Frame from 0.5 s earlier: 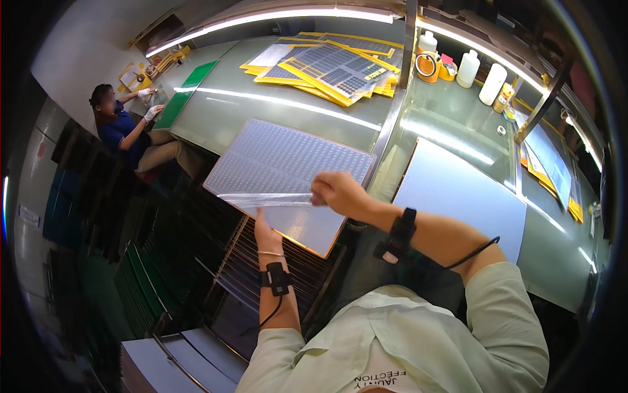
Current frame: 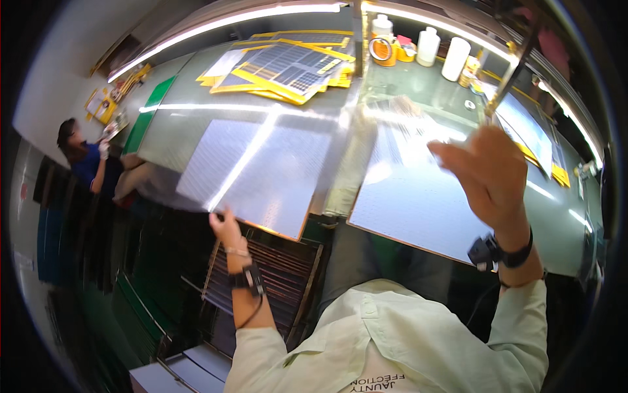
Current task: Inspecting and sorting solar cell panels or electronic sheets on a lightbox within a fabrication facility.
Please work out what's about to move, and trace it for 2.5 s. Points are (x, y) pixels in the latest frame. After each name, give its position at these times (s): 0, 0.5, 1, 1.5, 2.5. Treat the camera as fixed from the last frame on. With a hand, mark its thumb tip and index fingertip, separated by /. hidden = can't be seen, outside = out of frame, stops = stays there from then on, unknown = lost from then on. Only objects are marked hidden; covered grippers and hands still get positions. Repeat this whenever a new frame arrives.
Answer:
transparent film sheet with printed circuit pattern: (329, 157) (430, 201) (445, 204) (442, 199) (433, 199)
left hand: (227, 204)/(221, 203) (312, 229)/(314, 229) (342, 222)/(340, 219) (336, 218)/(335, 219) (347, 226)/(343, 222)
right hand: (458, 162)/(444, 147) (476, 276)/(479, 263) (491, 270)/(493, 273) stops

